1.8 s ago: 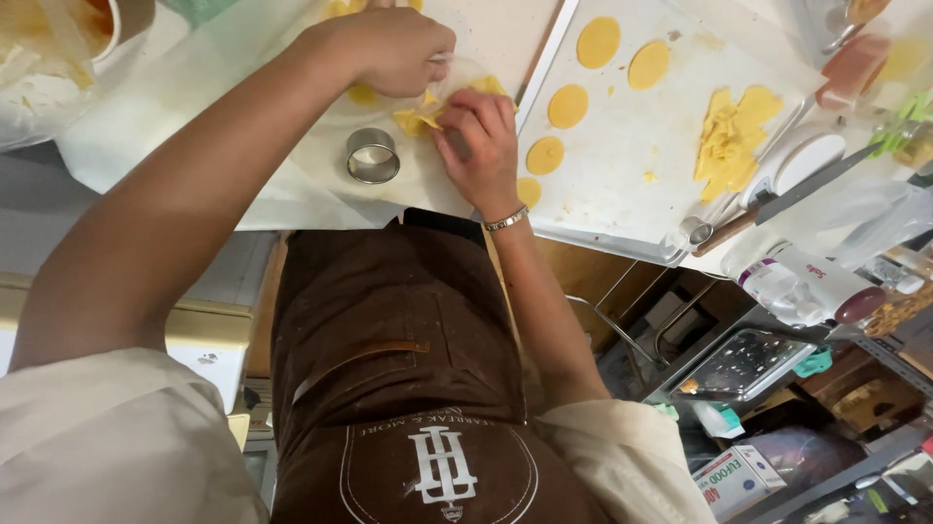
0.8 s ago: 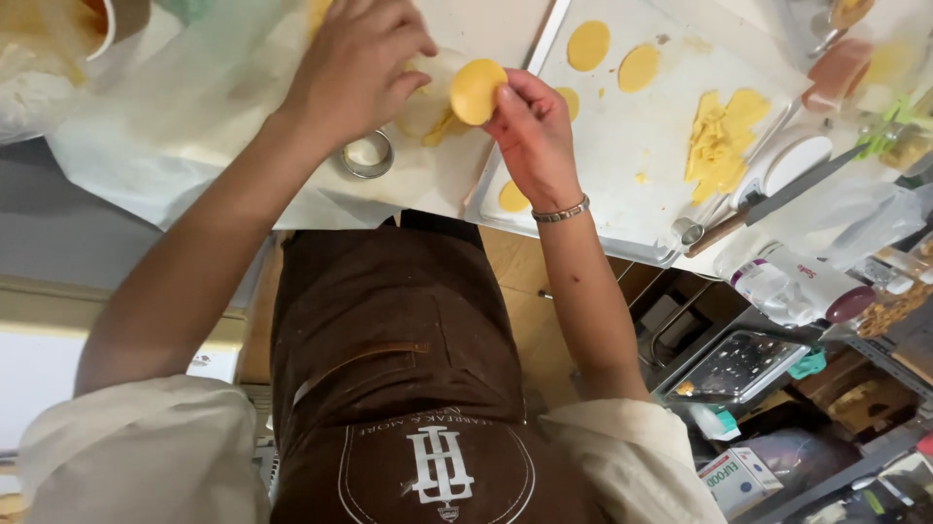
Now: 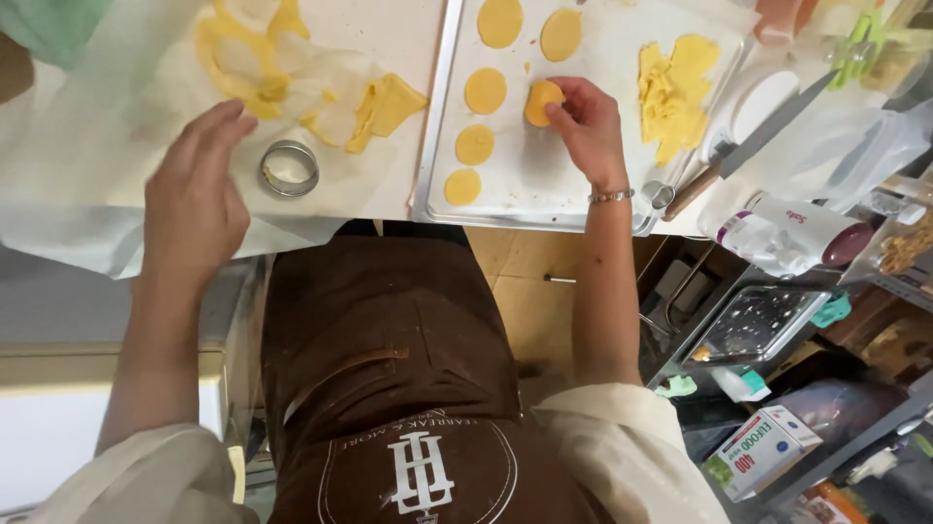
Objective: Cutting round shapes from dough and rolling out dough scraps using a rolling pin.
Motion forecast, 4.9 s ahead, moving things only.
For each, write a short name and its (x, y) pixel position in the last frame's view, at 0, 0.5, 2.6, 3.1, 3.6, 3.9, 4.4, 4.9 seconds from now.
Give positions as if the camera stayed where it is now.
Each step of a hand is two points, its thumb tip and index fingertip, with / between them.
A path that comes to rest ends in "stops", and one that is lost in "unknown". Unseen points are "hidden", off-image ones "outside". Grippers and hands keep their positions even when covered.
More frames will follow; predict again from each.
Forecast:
round yellow dough disc: (544, 102) (535, 101) (471, 99) stops
leftover yellow dough: (299, 80) (299, 80) (299, 80) (299, 80) (194, 89) (226, 52) (227, 64) (231, 74)
large metal ring cutter: (289, 169) (289, 169) (289, 169) (289, 169) (289, 169) (289, 169) (289, 169) (152, 204)
large translucent parchment sheet: (182, 131) (182, 131) (182, 131) (182, 131) (182, 131) (54, 155) outside outside
green cloth: (51, 29) (51, 29) (51, 29) outside outside outside outside outside
paper cup with plastic bag: (12, 65) (12, 65) (12, 65) (12, 65) (12, 65) (12, 65) outside outside
left hand: (237, 160)/(253, 128) (322, 322)/(309, 288) outside outside (15, 86)/outside (45, 68)/(42, 35) (22, 70)/outside (268, 225)/(227, 165)

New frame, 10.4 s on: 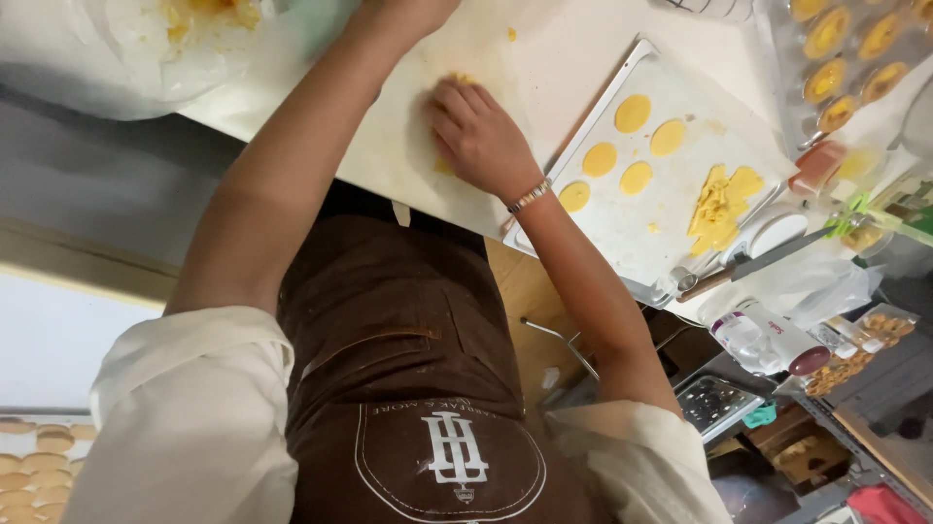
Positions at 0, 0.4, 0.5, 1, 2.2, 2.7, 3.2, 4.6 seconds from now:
leftover yellow dough: (452, 124) (450, 139) (447, 147) (460, 106) (494, 118) stops
pile of yellow dough trimmings: (722, 205) (722, 205) (722, 205) (722, 205) (722, 205) (722, 205) (722, 205) (781, 215)
white baking paper liner: (659, 182) (659, 182) (659, 182) (659, 182) (659, 182) (659, 182) (659, 182) (590, 150)
green cloth: (321, 22) (321, 22) (321, 22) (321, 22) outside hidden hidden hidden
paper cup with plastic bag: (211, 15) (211, 15) (211, 15) (211, 15) outside outside hidden hidden
right hand: (438, 131)/(437, 115) (447, 177)/(440, 103) (457, 175)/(437, 130) (467, 134)/(479, 95) outside (785, 164)/(796, 157) (716, 241)/(721, 239) (873, 287)/(895, 274)

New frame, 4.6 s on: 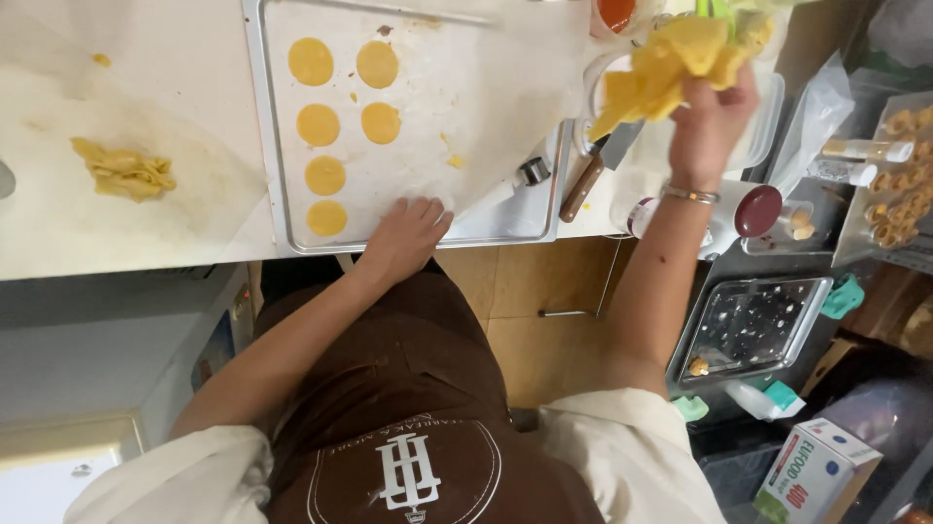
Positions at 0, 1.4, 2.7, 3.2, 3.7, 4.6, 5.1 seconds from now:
leftover yellow dough: (127, 170) (145, 158) (150, 182) stops
pile of yellow dough trimmings: (678, 65) (197, 160) hidden hidden hidden hidden hidden
small metal ring cutter: (534, 172) (534, 172) (534, 172) (441, 190) (610, 168) (452, 136) (452, 136)
white baking paper liner: (423, 124) (460, 121) (363, 125) (362, 124) (434, 143) (386, 143) (310, 129)
left hand: (429, 241)/(447, 212) (184, 183)/(117, 132) (294, 234)/(291, 174) (350, 192)/(363, 185) (533, 249)/(551, 244) (298, 241)/(297, 214) (231, 256)/(213, 226)
right hand: (690, 74)/(699, 46) (604, 85)/(620, 69) (529, 160)/(531, 151) (426, 200)/(433, 170) (572, 160)/(605, 143) (471, 239)/(476, 224) (386, 193)/(388, 161)

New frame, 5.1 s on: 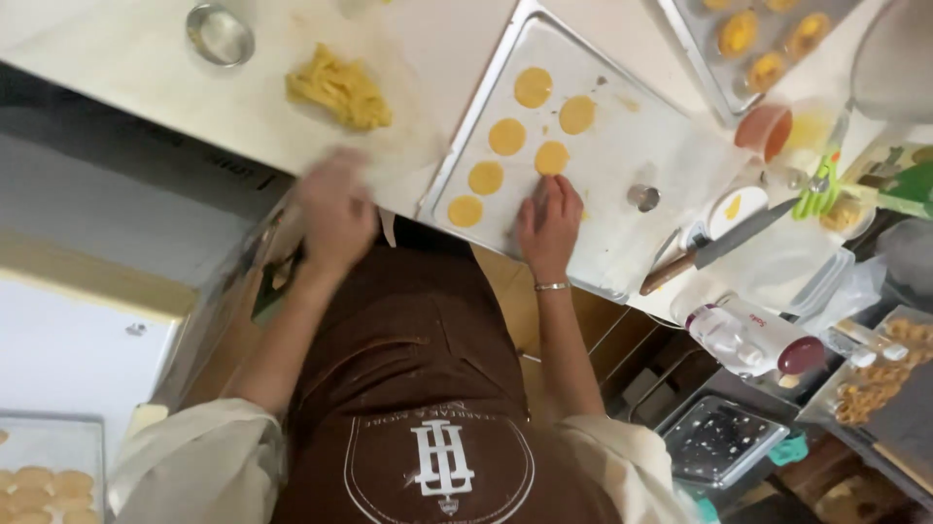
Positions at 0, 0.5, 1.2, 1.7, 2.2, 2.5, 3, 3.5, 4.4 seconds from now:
leftover yellow dough: (338, 89) (375, 91) (407, 79) (423, 100) (395, 97) (394, 97) (395, 101) (426, 95) hidden
large metal ring cutter: (219, 33) (219, 33) (290, 15) (286, 27) (281, 25) outside outside stops
large translucent parchment sheet: (277, 87) (277, 87) (277, 87) (277, 87) (277, 87) (277, 87) (277, 87) (305, 90) (321, 60)
left hand: (370, 192)/(373, 160) (192, 124)/(165, 126) (321, 50)/outside (441, 95)/(428, 48) (335, 55)/outside (295, 4)/outside (206, 145)/(188, 137) (235, 160)/(233, 146) (411, 81)/(376, 12)
right hand: (523, 199)/(542, 174) (371, 130)/(360, 72) (429, 87)/(426, 44) (465, 132)/(473, 72) (386, 90)/(410, 23) (389, 76)/(423, 3) (380, 136)/(404, 46) (417, 110)/(427, 65) (431, 144)/(457, 106)

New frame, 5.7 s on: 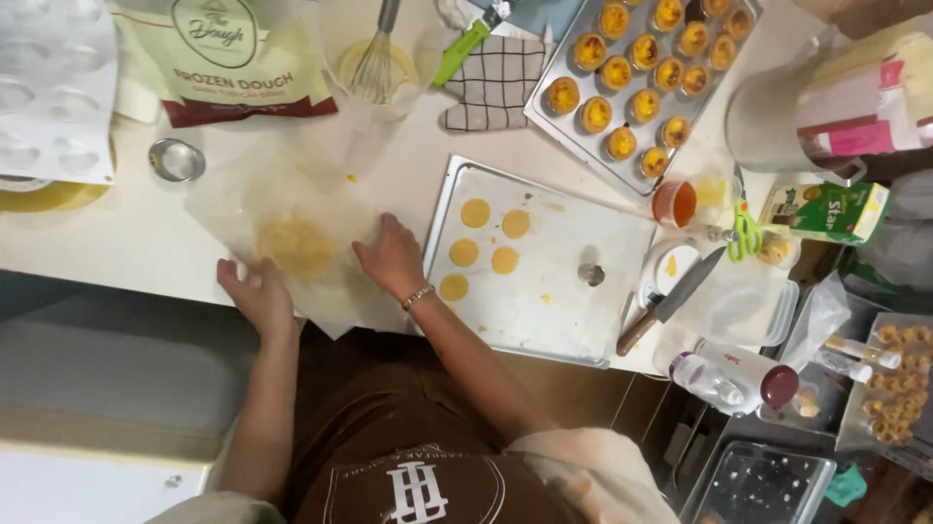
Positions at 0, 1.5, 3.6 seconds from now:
large translucent parchment sheet: (299, 233) (259, 213) (266, 247)
left hand: (263, 255)/(219, 255) (279, 231)/(261, 189) (229, 160)/(228, 166)
right hand: (354, 236)/(383, 209) outside (275, 150)/(275, 142)

